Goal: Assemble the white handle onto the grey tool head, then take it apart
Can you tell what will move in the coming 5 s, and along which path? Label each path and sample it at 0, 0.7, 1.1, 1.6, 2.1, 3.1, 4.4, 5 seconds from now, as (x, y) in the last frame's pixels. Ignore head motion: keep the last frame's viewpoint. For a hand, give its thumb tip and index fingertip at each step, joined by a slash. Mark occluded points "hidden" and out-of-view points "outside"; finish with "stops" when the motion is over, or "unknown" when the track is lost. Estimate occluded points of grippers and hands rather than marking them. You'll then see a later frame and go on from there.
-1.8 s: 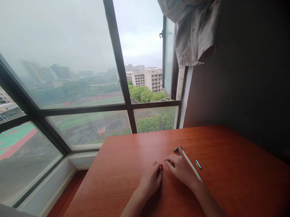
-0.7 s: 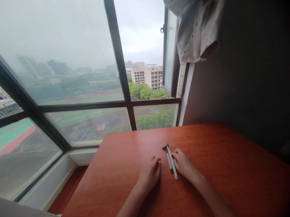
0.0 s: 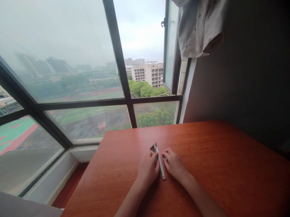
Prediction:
grey razor handle: (155, 151) (153, 152) (154, 153) (154, 155) (155, 158) stops
left hand: (158, 161)/(160, 156) (157, 160)/(159, 157) (156, 160)/(159, 156) (156, 160)/(158, 153) (148, 154)/(148, 159) stops
right hand: (165, 159)/(162, 158) (165, 156)/(161, 154) (166, 159)/(163, 155) (164, 159)/(161, 156) (170, 152)/(169, 157) stops

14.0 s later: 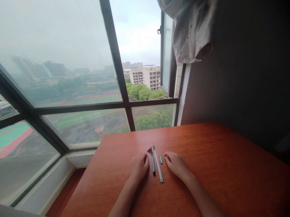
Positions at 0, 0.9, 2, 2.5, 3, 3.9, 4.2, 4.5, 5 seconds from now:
left hand: (147, 158)/(147, 162) (147, 158)/(148, 162) (155, 162)/(156, 160) stops
right hand: (166, 157)/(165, 159) (166, 157)/(165, 159) (166, 157)/(165, 159) (166, 157)/(165, 158) (167, 157)/(165, 158) (166, 157)/(165, 159) (166, 157)/(165, 158) (166, 157)/(165, 158) (161, 163)/(163, 166)

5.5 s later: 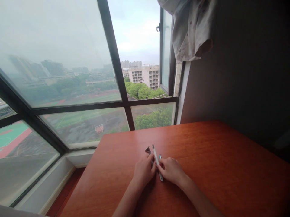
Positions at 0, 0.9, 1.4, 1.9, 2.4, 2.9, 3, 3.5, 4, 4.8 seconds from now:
teal and black razor cartridge: (147, 149) (156, 146) (158, 152) (160, 155) (160, 154) (159, 153) (160, 153) (160, 153) (160, 152) (189, 155)
left hand: (154, 163)/(155, 161) (152, 152)/(154, 156) (154, 152)/(153, 164) (156, 153)/(154, 166) (155, 153)/(154, 167) (154, 152)/(152, 165) (154, 153)/(152, 166) (155, 153)/(152, 166) (155, 153)/(154, 167) (150, 150)/(151, 162)
right hand: (159, 165)/(160, 167) (162, 155)/(161, 157) (160, 157)/(157, 149) (161, 160)/(158, 151) (161, 159)/(158, 151) (160, 159)/(158, 150) (160, 159)/(159, 150) (160, 159)/(158, 151) (162, 157)/(159, 150) (193, 159)/(186, 153)

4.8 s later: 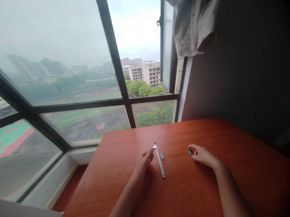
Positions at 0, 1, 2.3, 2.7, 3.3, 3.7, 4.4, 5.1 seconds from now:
white toothbrush: (160, 161) (160, 161) (163, 149) stops
teal and black razor cartridge: (190, 152) (195, 150) (196, 154) stops
left hand: (152, 147)/(153, 159) (151, 147)/(152, 158) (149, 146)/(151, 157) (149, 146)/(150, 156) (148, 147)/(152, 153) stops
right hand: (194, 156)/(188, 150) (197, 152)/(193, 150) (164, 153)/(163, 152) (165, 149)/(160, 151) stops

